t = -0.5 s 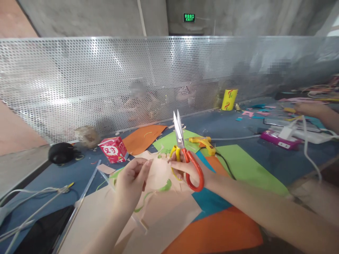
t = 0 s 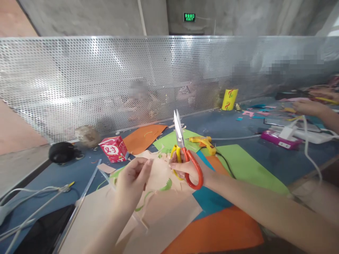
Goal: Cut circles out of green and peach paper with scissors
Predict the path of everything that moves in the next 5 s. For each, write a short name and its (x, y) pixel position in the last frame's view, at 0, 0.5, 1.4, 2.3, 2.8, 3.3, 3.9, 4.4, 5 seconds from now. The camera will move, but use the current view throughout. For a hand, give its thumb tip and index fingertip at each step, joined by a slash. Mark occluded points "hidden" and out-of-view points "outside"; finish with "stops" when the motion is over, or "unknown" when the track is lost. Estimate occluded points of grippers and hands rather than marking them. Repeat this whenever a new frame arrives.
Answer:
scissors with red and yellow handles: (182, 146) (185, 145) (183, 146) (178, 150) (187, 149) (180, 163) (180, 177) stops
round peach paper cutout: (159, 171) (156, 166) (162, 166) (154, 168) (160, 162) (153, 156) (131, 156) (136, 152) (138, 151)
left hand: (152, 161)/(149, 167) (156, 160)/(152, 161) (172, 184)/(164, 163) (164, 165)/(159, 158) (166, 165)/(162, 171) (154, 162)/(151, 169) (136, 163)/(134, 169) (141, 159)/(135, 161) (140, 159)/(136, 165)
right hand: (167, 168)/(175, 163) (169, 157)/(176, 159) (169, 161)/(176, 159) (165, 164)/(172, 170) (163, 171)/(174, 162) (165, 181)/(176, 170) (164, 199)/(178, 183) (166, 202)/(176, 185) (169, 191)/(177, 183)

